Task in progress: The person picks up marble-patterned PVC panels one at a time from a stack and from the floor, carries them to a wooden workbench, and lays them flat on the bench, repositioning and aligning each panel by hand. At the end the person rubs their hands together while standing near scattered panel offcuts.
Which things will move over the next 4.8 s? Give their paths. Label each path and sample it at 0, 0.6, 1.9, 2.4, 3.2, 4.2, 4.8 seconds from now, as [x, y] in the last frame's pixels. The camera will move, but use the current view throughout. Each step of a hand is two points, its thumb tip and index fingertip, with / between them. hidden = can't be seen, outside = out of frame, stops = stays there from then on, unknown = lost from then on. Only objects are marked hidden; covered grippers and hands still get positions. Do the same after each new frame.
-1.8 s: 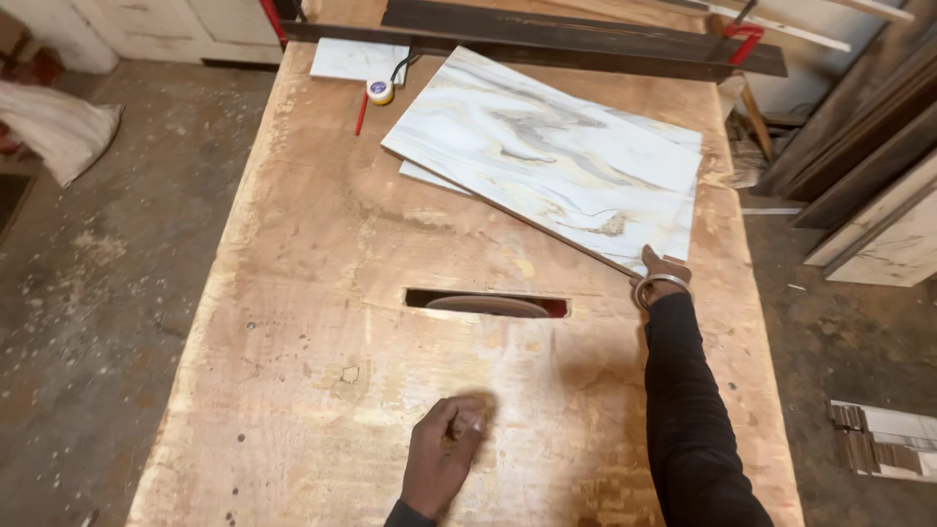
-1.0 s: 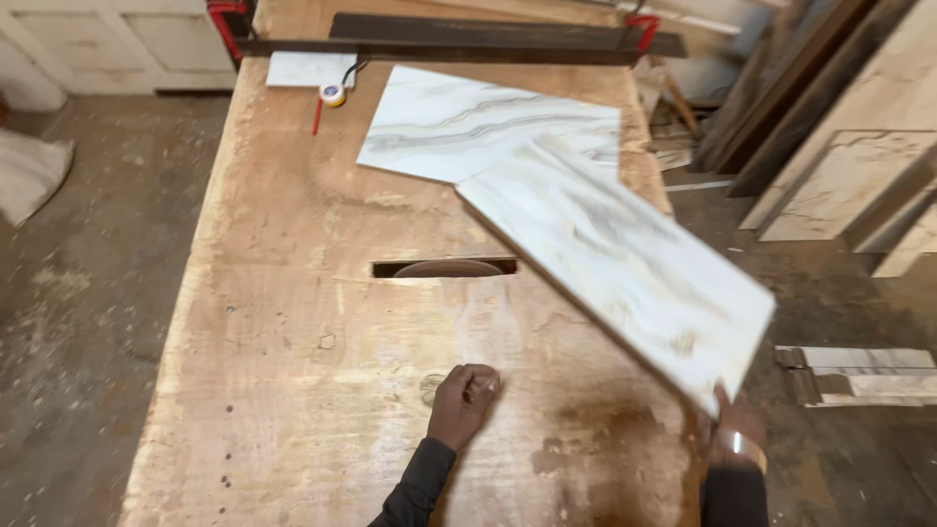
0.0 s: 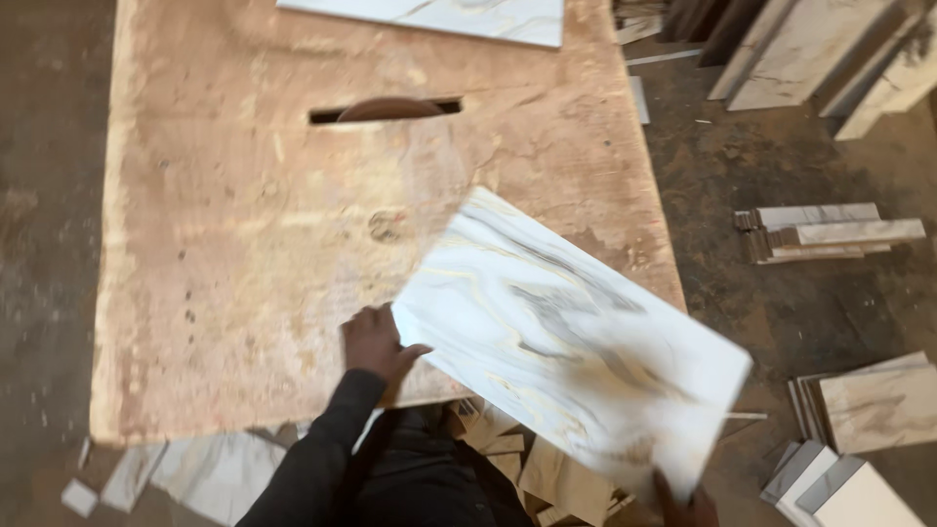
white marble panel with grey zigzag and gold veins: [568, 340] [371, 308] [285, 262] [264, 233] [334, 286] [392, 292] [307, 280]
left hand: [429, 348]/[385, 308] [298, 449]/[225, 450] [218, 416]/[163, 382] [171, 364]/[113, 319] [352, 443]/[282, 443] [452, 461]/[400, 448] [250, 462]/[212, 425]
right hand: [654, 447]/[678, 455] [501, 300]/[544, 260] [424, 235]/[456, 200] [412, 244]/[445, 212] [452, 203]/[448, 169] [472, 169]/[464, 141] [449, 214]/[445, 184]

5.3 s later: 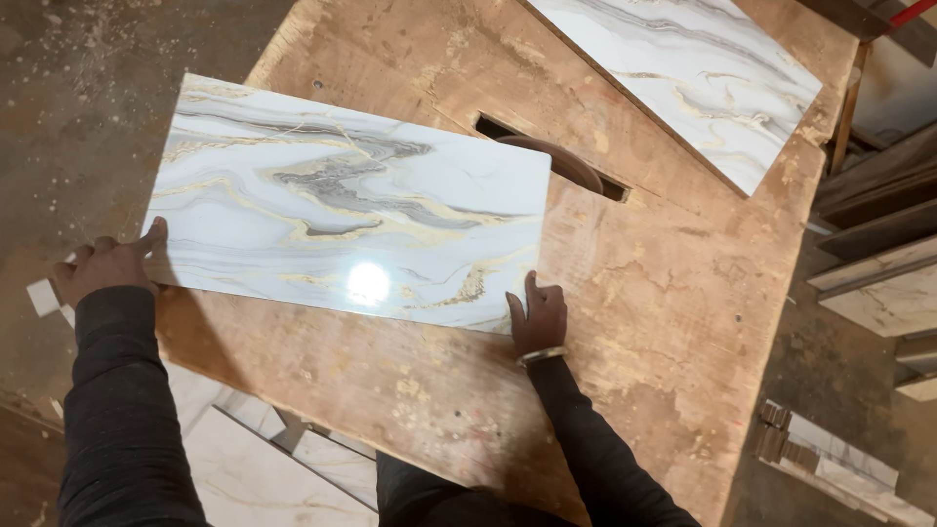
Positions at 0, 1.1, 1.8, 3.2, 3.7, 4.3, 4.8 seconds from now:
white marble panel with grey zigzag and gold veins: [351, 206] [344, 201] [424, 308] [394, 288] [348, 218] [364, 165] [426, 244]
left hand: [135, 259]/[161, 216] [175, 279]/[152, 206] [330, 505]/[320, 441] [256, 452]/[261, 393] [148, 306]/[179, 246] [196, 199]/[205, 132] [277, 295]/[266, 231]
right hand: [509, 296]/[533, 271] [494, 291]/[516, 268] [586, 255]/[580, 234] [572, 285]/[575, 264] [522, 304]/[532, 283] [497, 304]/[515, 286] [560, 360]/[582, 343]

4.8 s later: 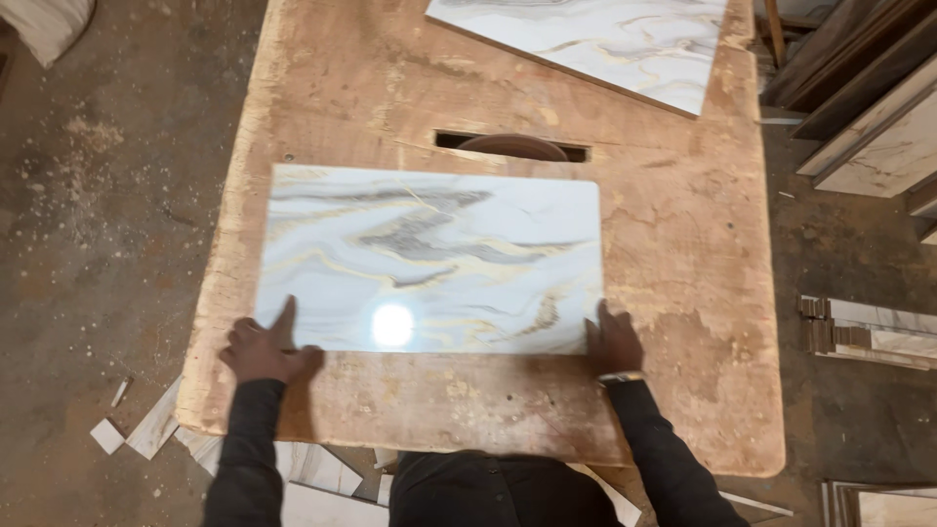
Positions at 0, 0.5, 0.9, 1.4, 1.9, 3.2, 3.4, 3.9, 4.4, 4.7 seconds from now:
white marble panel with grey zigzag and gold veins: [432, 261] [562, 274] [595, 272] [574, 286] [542, 320] [517, 328] [557, 311] [617, 274] [617, 269] [596, 285]
left hand: [318, 352]/[289, 299] [435, 346]/[420, 277] [452, 318]/[455, 261] [428, 314]/[436, 252] [395, 285]/[426, 234] [379, 267]/[413, 219] [409, 295]/[432, 239] [485, 324]/[476, 265] [487, 326]/[475, 267] [455, 319]/[454, 257]
right hand: [588, 322]/[603, 300] [694, 368]/[715, 353] [716, 380]/[740, 366] [680, 419]/[704, 406] [590, 497]/[609, 516] [567, 487]/[565, 518] [639, 457]/[649, 490] [739, 347]/[757, 366] [740, 355]/[760, 363] [704, 400]/[725, 411]

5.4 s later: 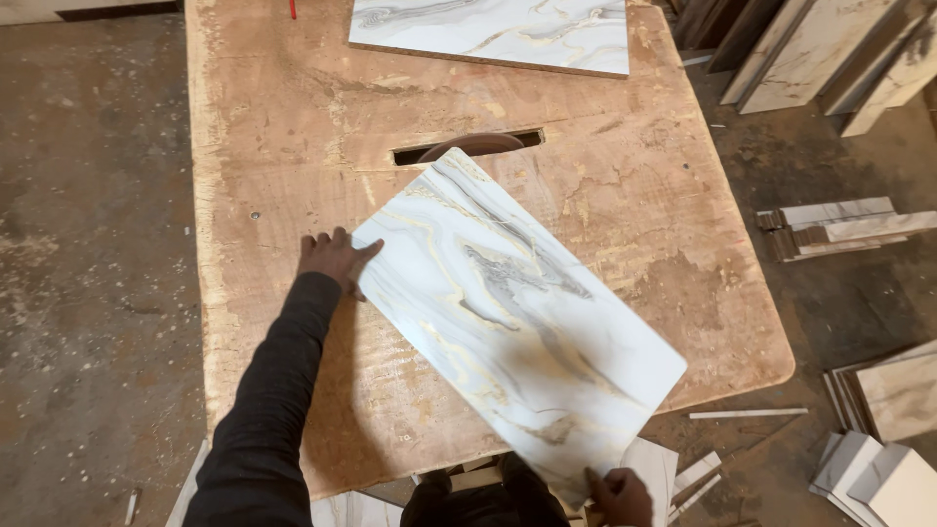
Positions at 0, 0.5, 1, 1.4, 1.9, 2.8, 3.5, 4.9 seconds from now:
white marble panel with grey zigzag and gold veins: [512, 310] [473, 323] [472, 326] [510, 358] [431, 391] [145, 501] outside outside
left hand: [362, 303]/[384, 241] [329, 225]/[376, 201] [315, 232]/[370, 202] [331, 381]/[345, 325] outside outside outside outside
right hand: [587, 470]/[604, 483] [494, 504]/outside [495, 493]/[499, 516] [592, 452]/[600, 458] [597, 361]/[602, 349] [252, 335]/[287, 320] outside outside

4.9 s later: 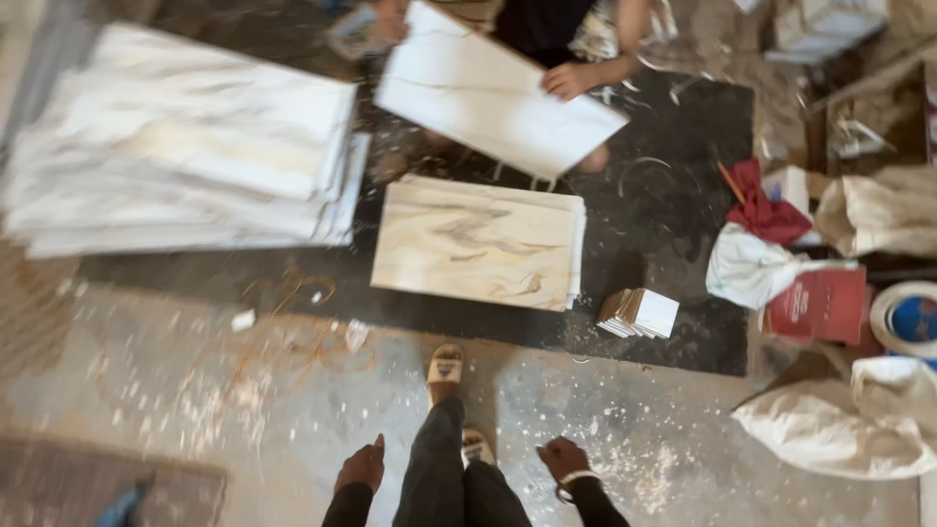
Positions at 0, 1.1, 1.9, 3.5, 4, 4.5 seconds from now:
left hand: [383, 424]/[376, 442] outside outside unknown
right hand: [527, 441]/[539, 446] outside outside outside outside outside

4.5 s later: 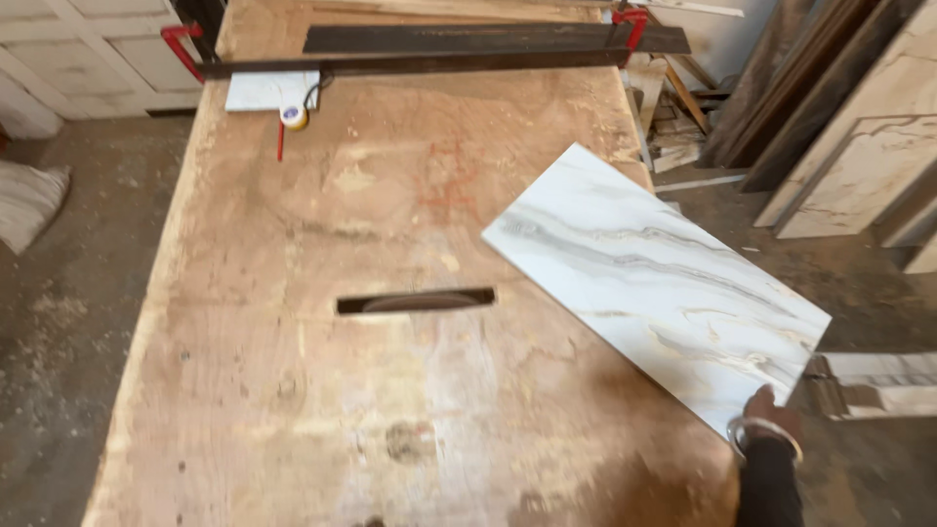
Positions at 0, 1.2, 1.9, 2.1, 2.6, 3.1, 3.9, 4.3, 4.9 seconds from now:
white marble panel with long diagonal grey veins: [659, 290] outside outside [329, 525] [316, 495] [319, 484] [284, 417] [279, 417] [338, 482]
left hand: [406, 509]/[395, 519] outside outside outside outside outside outside/[106, 515] outside/[112, 508] outside
right hand: [761, 379]/[773, 412] outside outside [485, 495]/[522, 448] [444, 433]/[461, 372] [449, 419]/[465, 362] [402, 424]/[438, 377] [404, 423]/[440, 377] [465, 407]/[473, 354]

